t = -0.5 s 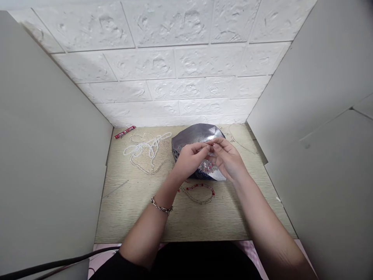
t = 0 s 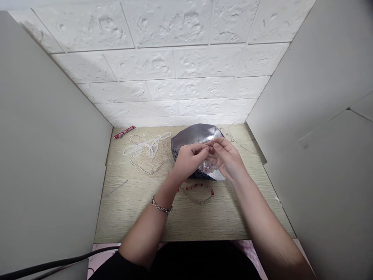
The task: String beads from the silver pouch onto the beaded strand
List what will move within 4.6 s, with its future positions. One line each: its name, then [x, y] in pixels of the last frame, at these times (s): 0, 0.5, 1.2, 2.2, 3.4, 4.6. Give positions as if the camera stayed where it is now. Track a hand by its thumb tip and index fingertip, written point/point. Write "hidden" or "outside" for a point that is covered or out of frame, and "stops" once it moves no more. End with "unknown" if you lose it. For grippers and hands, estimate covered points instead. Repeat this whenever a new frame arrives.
left hand: [207, 150]/[214, 152] [206, 150]/[213, 151] [207, 151]/[214, 153] [205, 151]/[211, 155] [211, 147]/[210, 159] [205, 143]/[208, 151]
right hand: [213, 143]/[214, 143] [214, 143]/[214, 143] [213, 144]/[215, 143] [212, 146]/[212, 144] [210, 149]/[211, 152] [211, 139]/[207, 140]

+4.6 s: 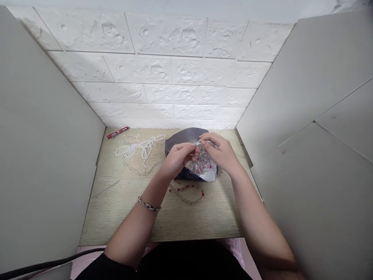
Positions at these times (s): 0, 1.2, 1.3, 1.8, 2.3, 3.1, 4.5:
left hand: [197, 145]/[199, 153] [186, 140]/[187, 145] [184, 139]/[185, 145] [181, 137]/[183, 142] [182, 138]/[184, 143] [184, 138]/[186, 145] [180, 143]/[178, 148]
right hand: [203, 142]/[199, 143] [214, 163]/[207, 165] [215, 162]/[208, 164] [210, 161]/[204, 157] [201, 162]/[196, 162] [198, 157]/[189, 152] [202, 153]/[196, 149]

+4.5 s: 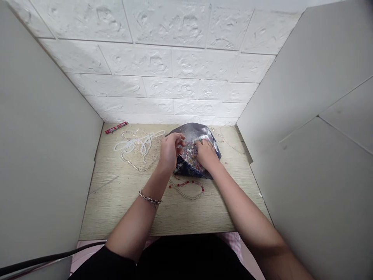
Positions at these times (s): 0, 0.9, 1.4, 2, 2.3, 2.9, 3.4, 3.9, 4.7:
left hand: [180, 138]/[178, 144] [172, 136]/[170, 145] [172, 136]/[169, 145] [184, 148]/[181, 156] [179, 148]/[177, 158] [178, 149]/[177, 157] [182, 148]/[180, 158] [184, 150]/[181, 157] [184, 148]/[180, 155]
right hand: [202, 149]/[196, 145] [185, 152]/[188, 143] [179, 157]/[171, 153] [181, 156]/[182, 145] [190, 149]/[195, 141] [194, 146]/[192, 146] [188, 150]/[193, 140] [180, 157]/[181, 146] [194, 139]/[188, 134]

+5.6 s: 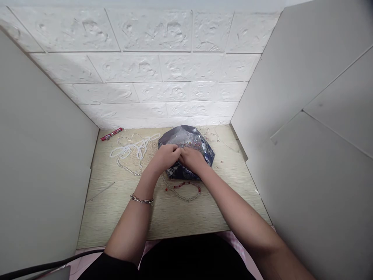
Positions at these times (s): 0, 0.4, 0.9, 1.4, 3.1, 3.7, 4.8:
right hand: [177, 155]/[179, 155] [183, 136]/[183, 148] [201, 137]/[185, 138] [203, 133]/[187, 133] [197, 140]/[195, 141] [199, 138]/[193, 137] [202, 134]/[194, 135]

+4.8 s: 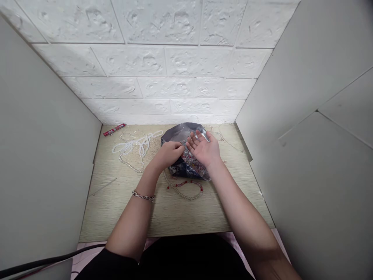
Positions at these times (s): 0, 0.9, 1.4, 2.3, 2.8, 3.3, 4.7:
right hand: [206, 133]/[197, 133] [182, 151]/[183, 147] [183, 147]/[185, 151] [186, 145]/[189, 148] [189, 147]/[189, 148] [186, 148]/[187, 146] [184, 144]/[188, 149]

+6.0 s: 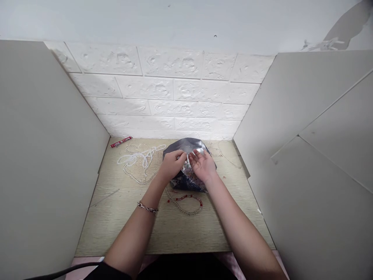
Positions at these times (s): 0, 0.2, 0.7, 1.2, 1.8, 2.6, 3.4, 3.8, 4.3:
left hand: [185, 154]/[186, 163] [190, 156]/[192, 160] [194, 160]/[196, 159] [188, 151]/[186, 157] [186, 152]/[186, 154] [192, 154]/[194, 156] [191, 155]/[193, 157] [192, 155]/[194, 158] [194, 157]/[195, 161]
right hand: [203, 150]/[195, 151] [208, 150]/[195, 147] [213, 146]/[193, 142] [191, 154]/[187, 151] [195, 152]/[194, 151] [194, 151]/[194, 150] [193, 153]/[193, 152] [195, 155]/[194, 153] [194, 157]/[193, 155]

